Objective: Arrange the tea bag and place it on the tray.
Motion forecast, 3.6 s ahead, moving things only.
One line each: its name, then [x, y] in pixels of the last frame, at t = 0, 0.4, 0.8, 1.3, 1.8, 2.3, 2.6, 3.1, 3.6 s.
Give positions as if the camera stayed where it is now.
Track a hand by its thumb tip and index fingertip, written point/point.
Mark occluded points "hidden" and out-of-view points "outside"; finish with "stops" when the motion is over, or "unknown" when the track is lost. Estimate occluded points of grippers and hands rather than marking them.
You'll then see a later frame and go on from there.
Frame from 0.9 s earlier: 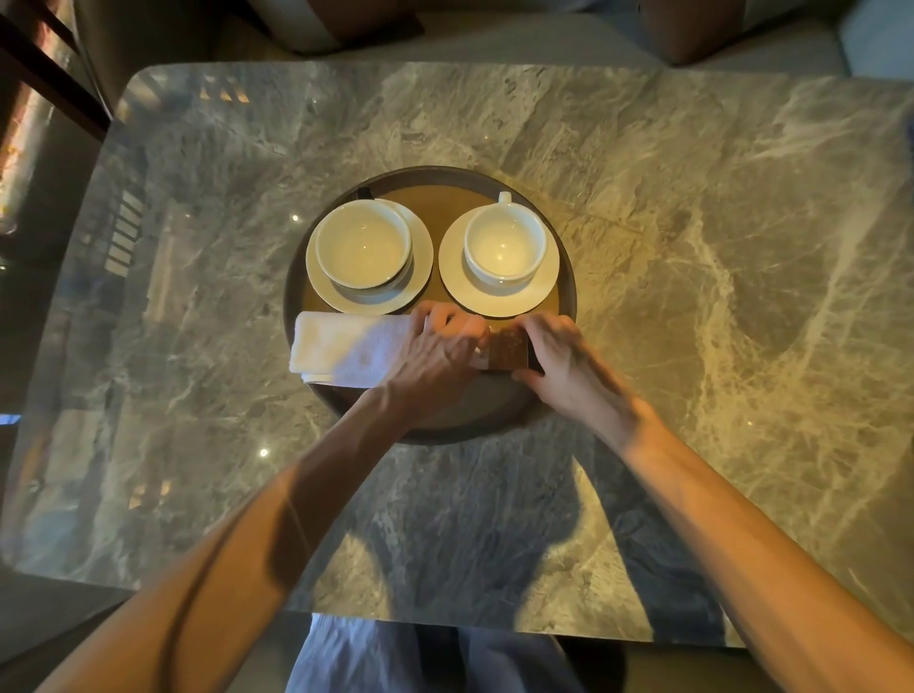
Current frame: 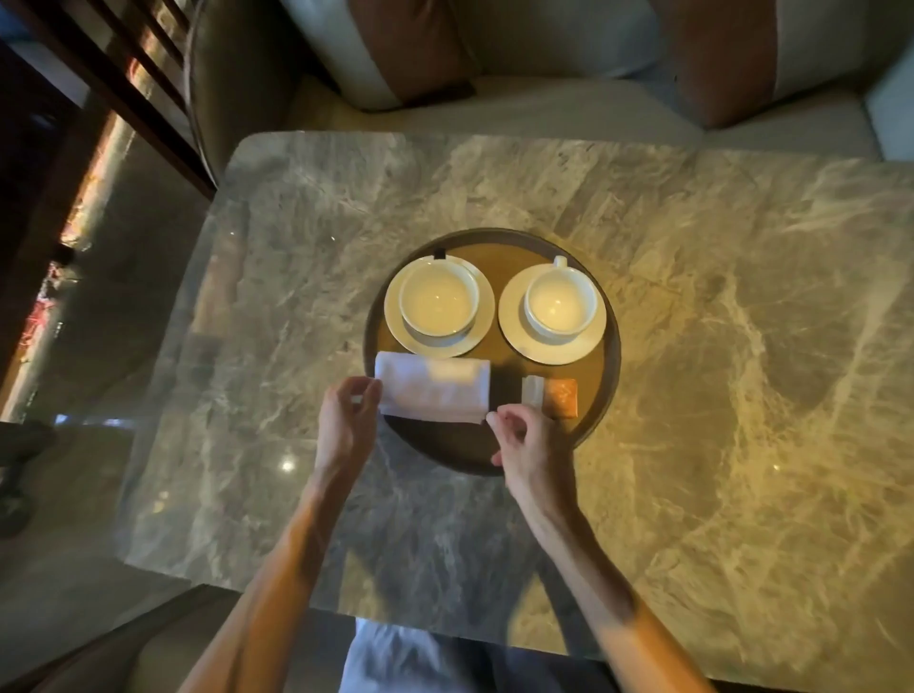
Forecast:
left hand: [375, 383]/[378, 389] [383, 384]/[388, 392] [389, 393]/[384, 412] [391, 399]/[380, 416] [407, 428]/[399, 377] [416, 462]/[408, 400] [407, 400]/[388, 373] [402, 324]/[357, 313] [380, 356]/[374, 347]
right hand: [494, 414]/[498, 412] [473, 393]/[481, 404] [473, 396]/[478, 406] [488, 403]/[486, 409] [450, 442]/[473, 391] [456, 468]/[474, 409] [555, 372]/[598, 326] [583, 336]/[626, 327] [633, 357]/[626, 356]

